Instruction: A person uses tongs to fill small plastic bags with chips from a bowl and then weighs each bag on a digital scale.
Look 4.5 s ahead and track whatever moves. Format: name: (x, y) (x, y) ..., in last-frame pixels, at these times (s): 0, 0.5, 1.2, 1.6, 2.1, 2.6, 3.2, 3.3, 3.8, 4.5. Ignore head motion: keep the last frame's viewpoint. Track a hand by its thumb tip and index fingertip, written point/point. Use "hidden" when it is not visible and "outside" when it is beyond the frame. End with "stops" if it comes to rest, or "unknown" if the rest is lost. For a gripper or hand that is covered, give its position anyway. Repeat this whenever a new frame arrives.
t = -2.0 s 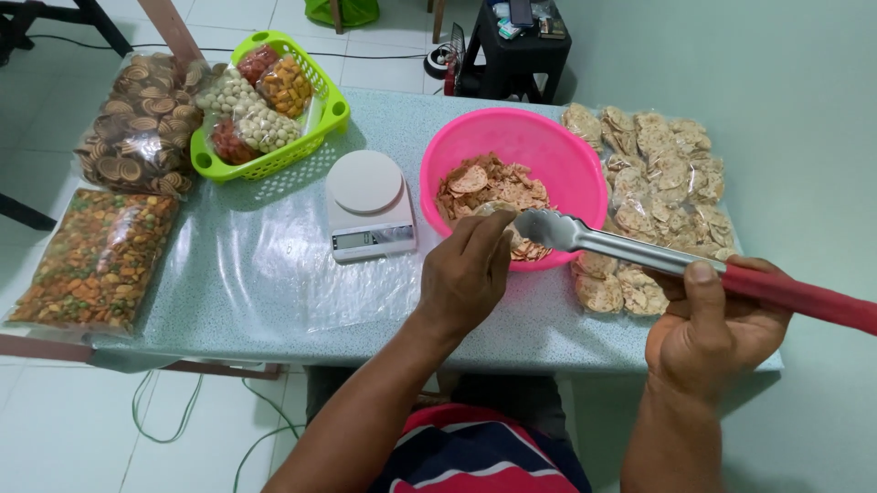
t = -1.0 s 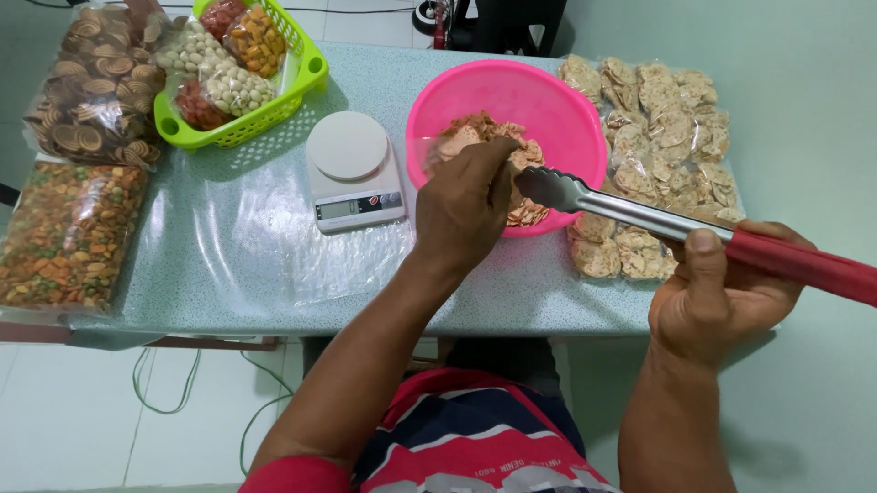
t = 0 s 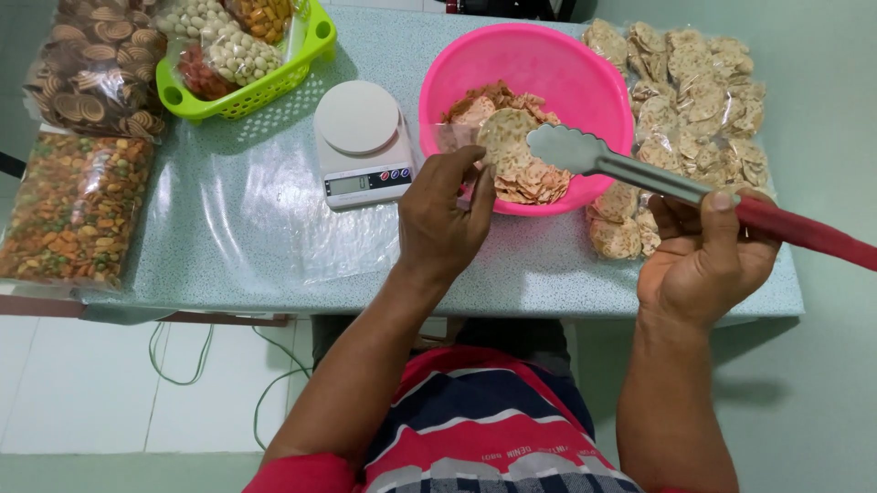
metal tongs with red handle: (713, 200) (719, 223) (696, 211) (708, 212) (706, 217) (722, 214) (714, 222) (715, 223) (786, 225) (552, 232)
small clear plastic bag for chips: (469, 144) (474, 150) (471, 169) (473, 183) (466, 215) (486, 225) (474, 231) (474, 231) (484, 235) (493, 256)
left hand: (488, 171)/(482, 156) (500, 152)/(494, 141) (490, 180)/(476, 172) (468, 184)/(452, 144) (470, 203)/(475, 190) (494, 207)/(497, 191) (490, 236)/(495, 189) (490, 234)/(497, 187) (480, 225)/(478, 192) (499, 240)/(496, 205)
right hand: (723, 191)/(741, 194) (714, 217)/(762, 214) (698, 204)/(731, 201) (703, 207)/(740, 198) (690, 213)/(747, 195) (714, 206)/(782, 188) (694, 220)/(759, 195) (693, 224)/(761, 197) (823, 243)/(857, 202) (529, 253)/(547, 235)

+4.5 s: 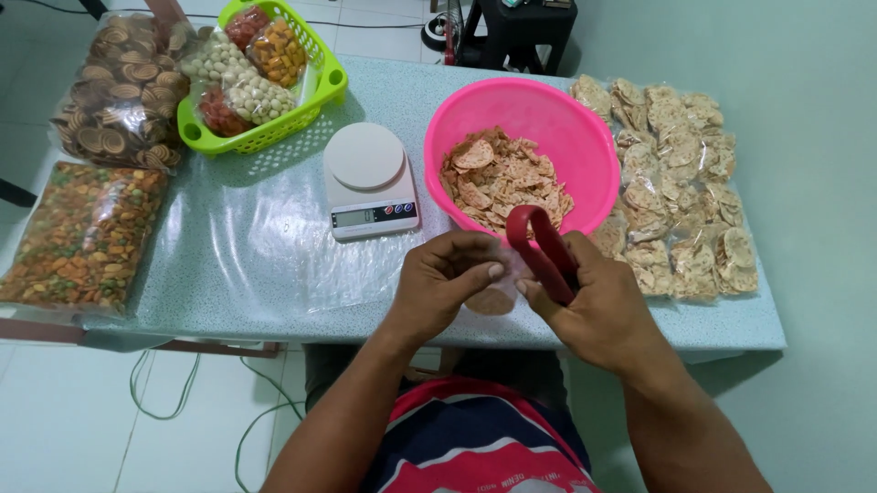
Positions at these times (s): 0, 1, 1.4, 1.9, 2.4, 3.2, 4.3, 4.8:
metal tongs with red handle: (548, 263) (681, 258) (584, 229) (663, 228) (658, 241) (804, 246) (627, 131) (768, 171)
small clear plastic bag for chips: (493, 285) (501, 283) (502, 287) (506, 284) (507, 284) (484, 279) (450, 260) (448, 264)
large round chip: (474, 155) (474, 155) (474, 155) (474, 155) (474, 155) (474, 155) (475, 156) (541, 161)
left hand: (499, 270)/(496, 237) (482, 288)/(482, 281) (484, 295)/(488, 286) (485, 293)/(486, 284) (489, 297)/(489, 288) (463, 277)/(472, 279) (397, 246)/(444, 253) (400, 244)/(443, 255)
right hand: (527, 282)/(543, 266) (615, 264)/(641, 246) (567, 272)/(578, 218) (608, 251)/(623, 193) (612, 267)/(626, 241) outside/(825, 190) (607, 121)/(641, 125) (764, 156)/(797, 153)

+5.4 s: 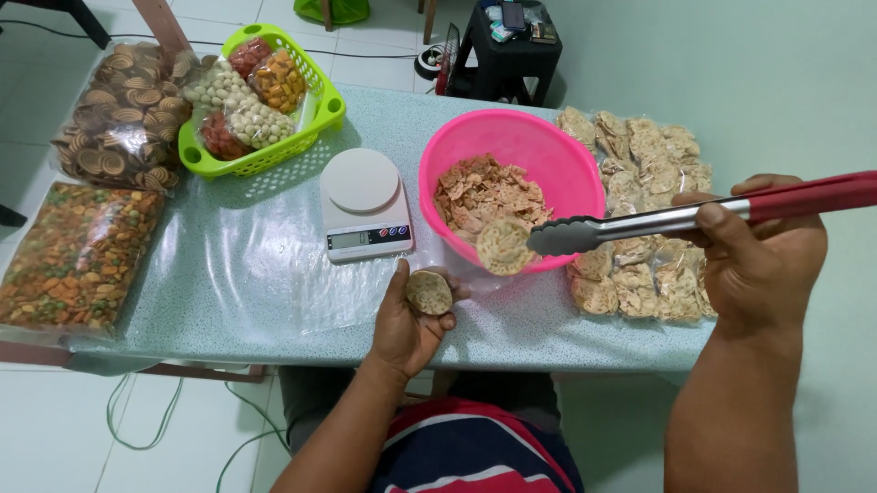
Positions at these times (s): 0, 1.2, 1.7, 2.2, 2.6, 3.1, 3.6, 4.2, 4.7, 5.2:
metal tongs with red handle: (719, 214) (655, 172) (592, 178) (595, 188) (656, 177) (777, 175) (658, 168) (626, 180) (606, 154) (610, 152)
left hand: (402, 261)/(446, 272) (387, 261)/(433, 272) (382, 264)/(432, 269) (380, 264)/(433, 267) (384, 264)/(436, 269) (390, 262)/(443, 271) (406, 262)/(458, 271) (402, 260)/(449, 275) (392, 255)/(442, 262) (408, 256)/(435, 275)
right hand: (703, 206)/(742, 187) (631, 162)/(659, 161) (564, 174)/(589, 166) (570, 185)/(594, 179) (624, 173)/(659, 161) (768, 168)/(795, 129) (631, 191)/(647, 141) (598, 204)/(611, 158) (588, 144)/(620, 141) (584, 143)/(618, 138)

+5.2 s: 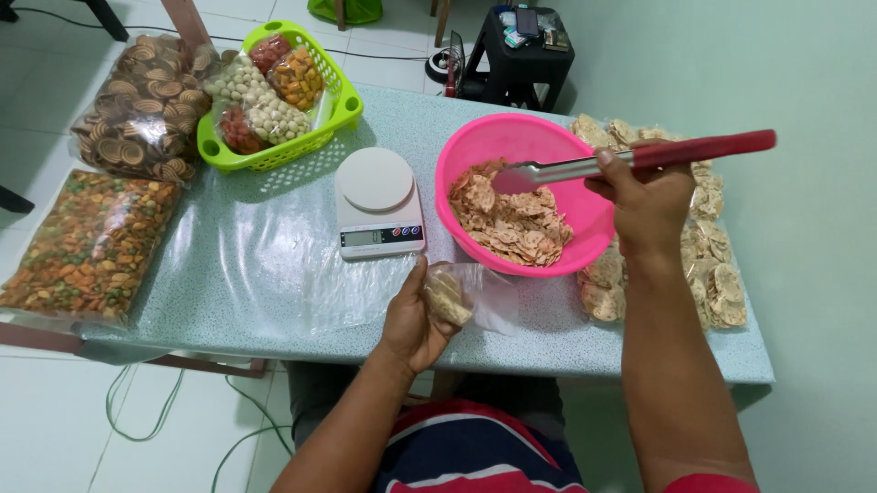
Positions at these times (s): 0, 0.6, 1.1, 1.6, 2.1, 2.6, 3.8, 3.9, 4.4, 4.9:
metal tongs with red handle: (630, 160) (721, 204) (667, 218) (666, 215) (778, 230) (657, 213) (725, 197) (749, 202) (693, 166) (709, 166)
left hand: (423, 256)/(450, 276) (407, 258)/(445, 267) (405, 261)/(444, 266) (405, 261)/(447, 265) (406, 261)/(446, 267) (410, 258)/(451, 272) (409, 259)/(449, 266) (410, 260)/(449, 267) (421, 261)/(457, 270) (412, 257)/(451, 265)
right hand: (605, 151)/(638, 146) (690, 190)/(727, 187) (618, 222)/(663, 196) (627, 216)/(666, 199) (761, 218)/(806, 204) (624, 220)/(656, 191) (694, 185)/(731, 179) (739, 185)/(778, 176) (652, 175)/(680, 146) (681, 164)/(718, 140)

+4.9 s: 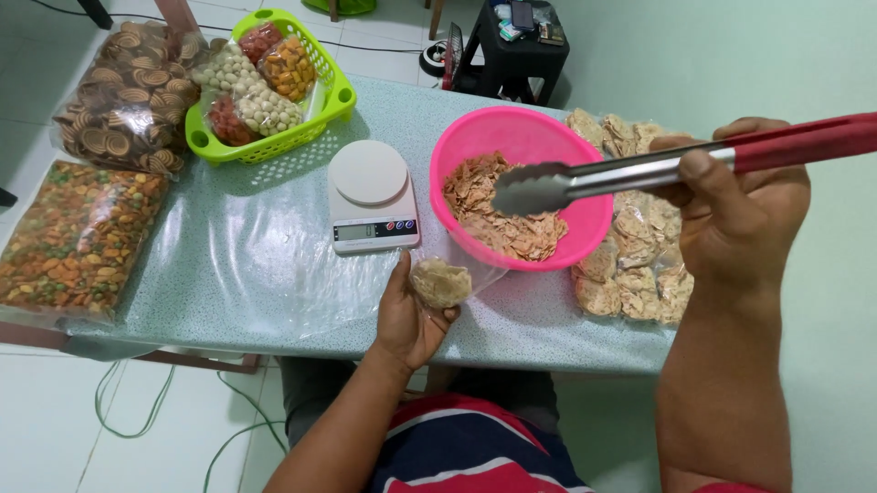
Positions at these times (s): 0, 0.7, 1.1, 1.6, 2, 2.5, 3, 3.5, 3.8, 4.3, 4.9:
metal tongs with red handle: (706, 160) (622, 174) (740, 186) (743, 225) (703, 214) (620, 196) (662, 197) (612, 181) (709, 190) (773, 222) (771, 218)
left hand: (406, 253)/(446, 261) (418, 271)/(435, 266) stops
right hand: (677, 159)/(714, 135) (588, 176)/(617, 165) (732, 172)/(772, 164) (726, 213)/(770, 196) (670, 214)/(717, 187) (590, 205)/(625, 183) (630, 194)/(664, 181) (580, 184)/(603, 174) (674, 177)/(709, 172) (759, 203)/(804, 186) (737, 205)/(797, 187)

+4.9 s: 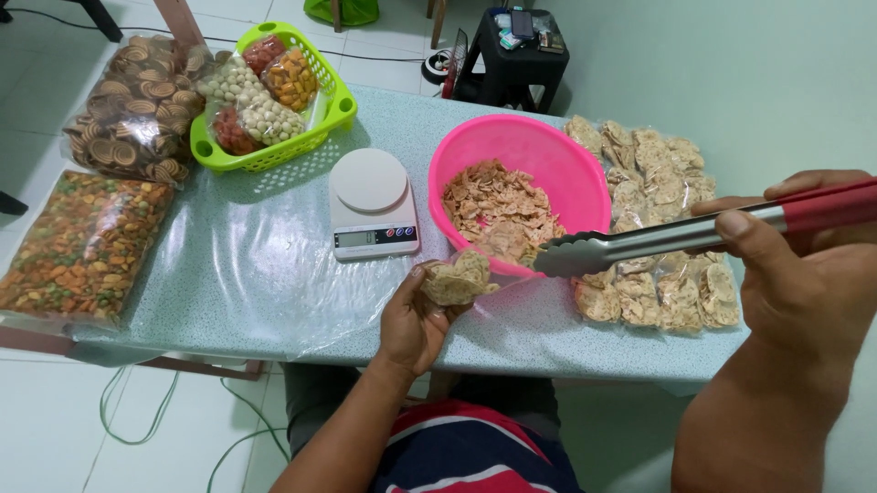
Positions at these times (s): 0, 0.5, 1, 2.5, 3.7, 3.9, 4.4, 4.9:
metal tongs with red handle: (761, 222) (679, 216) (658, 184) (665, 175) (673, 206) (716, 206) (594, 251) (575, 246)
right hand: (727, 209)/(785, 191) (634, 219)/(678, 191) (618, 183)/(660, 168) (628, 167)/(657, 163) (639, 208)/(669, 182) (702, 197)/(730, 189) (555, 247)/(610, 237) (633, 327)/(693, 315)

